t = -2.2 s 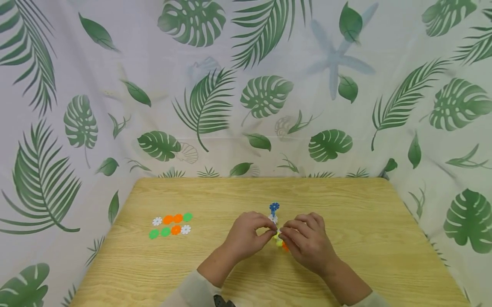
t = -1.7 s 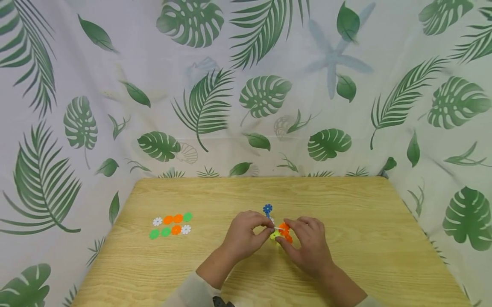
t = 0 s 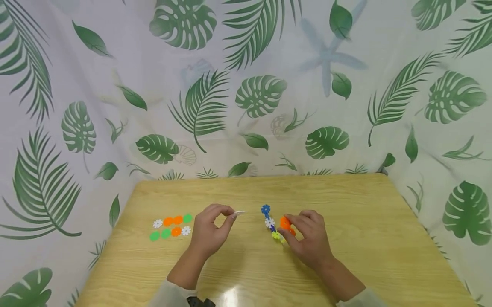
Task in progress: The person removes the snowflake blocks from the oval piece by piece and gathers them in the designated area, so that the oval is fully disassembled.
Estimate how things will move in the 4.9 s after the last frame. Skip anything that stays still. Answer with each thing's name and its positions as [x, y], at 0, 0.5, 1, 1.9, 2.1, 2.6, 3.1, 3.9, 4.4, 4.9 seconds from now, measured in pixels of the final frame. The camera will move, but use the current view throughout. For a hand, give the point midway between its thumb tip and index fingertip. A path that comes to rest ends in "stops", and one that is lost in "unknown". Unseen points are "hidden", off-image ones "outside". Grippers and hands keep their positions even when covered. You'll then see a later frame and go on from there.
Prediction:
white snowflake block: [239, 212] [212, 226] [195, 237] [185, 241] stops
orange snowflake block: [285, 223] [287, 226] [287, 228] [285, 228] [285, 229] [285, 229] [284, 230] [278, 233] [274, 235] [273, 237]
left hand: [244, 210] [221, 221] [205, 230] [194, 232] [194, 232] [194, 232] [208, 227] [251, 222] [272, 226] [275, 230]
right hand: [285, 218] [286, 221] [286, 222] [284, 223] [285, 224] [285, 224] [284, 224] [279, 228] [276, 229] [275, 230]

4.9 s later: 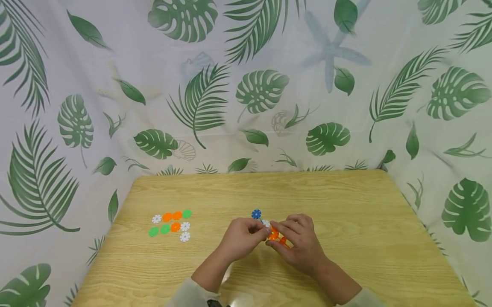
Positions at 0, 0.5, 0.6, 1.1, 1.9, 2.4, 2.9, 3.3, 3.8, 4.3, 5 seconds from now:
orange snowflake block: [273, 234] [270, 230] [270, 230] [268, 228] [216, 225] [197, 234] [179, 240] [171, 241] stops
left hand: [276, 226] [273, 224] [273, 224] [271, 222] [224, 220] [207, 228] [189, 232] [181, 233] [184, 232] [184, 232] [212, 228]
right hand: [275, 227] [282, 231] stops

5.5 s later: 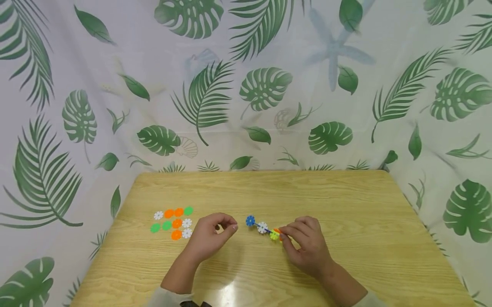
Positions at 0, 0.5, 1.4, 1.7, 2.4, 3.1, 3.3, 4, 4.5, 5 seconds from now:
multicolored snowflake block assembly: [266, 229] [266, 231] [272, 232] [271, 232] [269, 233] [267, 234] [266, 232] [275, 231] stops
orange snowflake block: hidden hidden [273, 229] [272, 229] [269, 229] [268, 226] [266, 224] [217, 212] [201, 223] [188, 228]
orange snowflake block: hidden hidden [279, 233] [278, 232] [276, 233] [275, 231] [273, 230] [289, 228] [289, 230] [288, 233]
left hand: [246, 220] [272, 218] [278, 224] [277, 224] [274, 224] [272, 221] [265, 215] [224, 210] [209, 216] [197, 221]

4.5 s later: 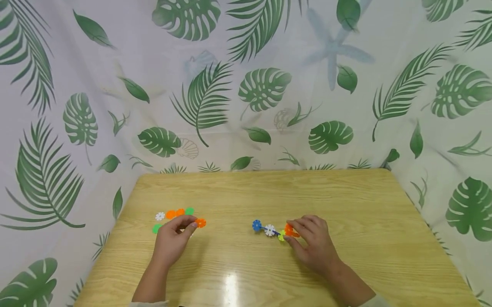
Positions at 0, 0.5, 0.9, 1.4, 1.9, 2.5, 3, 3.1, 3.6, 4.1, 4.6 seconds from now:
orange snowflake block: [201, 223] [188, 228] [177, 233] [167, 240] stops
orange snowflake block: [289, 229] [288, 232] [287, 232] [287, 232] [286, 232] [286, 232] [286, 232] [285, 232] [280, 232] [277, 234] [275, 236]
left hand: [210, 216] [197, 221] [188, 225] [178, 230] [177, 230] [178, 228] [194, 221] [200, 221] [230, 224] [263, 225] [278, 231]
right hand: [289, 224] [290, 226] [289, 226] [289, 226] [288, 227] [288, 226] [287, 226] [287, 225] [282, 226] [279, 228] [277, 230]

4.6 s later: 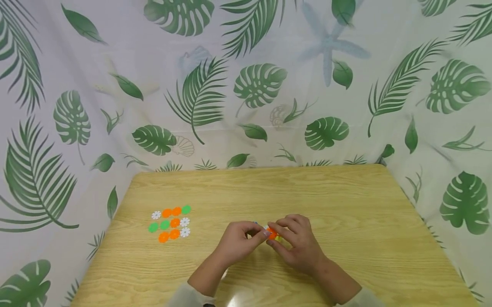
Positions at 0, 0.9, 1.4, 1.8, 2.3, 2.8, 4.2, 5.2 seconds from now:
orange snowflake block: [271, 234] [268, 232] [267, 232] [265, 232] [222, 210] [200, 225] [151, 240] [152, 239]
orange snowflake block: hidden [275, 234] [275, 235] [273, 235] [285, 231] [283, 230] stops
left hand: [275, 228] [270, 227] [270, 227] [265, 223] [229, 208] [210, 221] [161, 233] [163, 235]
right hand: [274, 227] [279, 228] [280, 229] [279, 228] [292, 226] [290, 227] stops

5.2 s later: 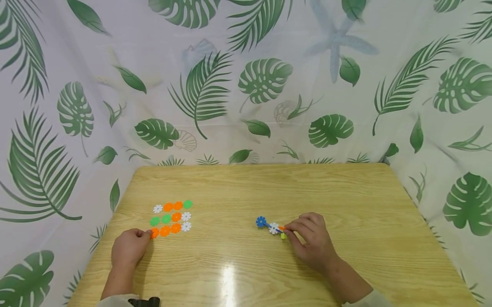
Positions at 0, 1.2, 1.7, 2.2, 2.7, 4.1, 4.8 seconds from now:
orange snowflake block: [281, 228] [281, 229] [280, 228] [279, 228] [274, 230] [262, 225] [227, 221]
left hand: [165, 229] [188, 216] [218, 220] [252, 222] [275, 225] [266, 219] [234, 216]
right hand: [289, 224] [288, 224] [287, 224] [286, 223] [282, 225] [278, 227] [282, 226]

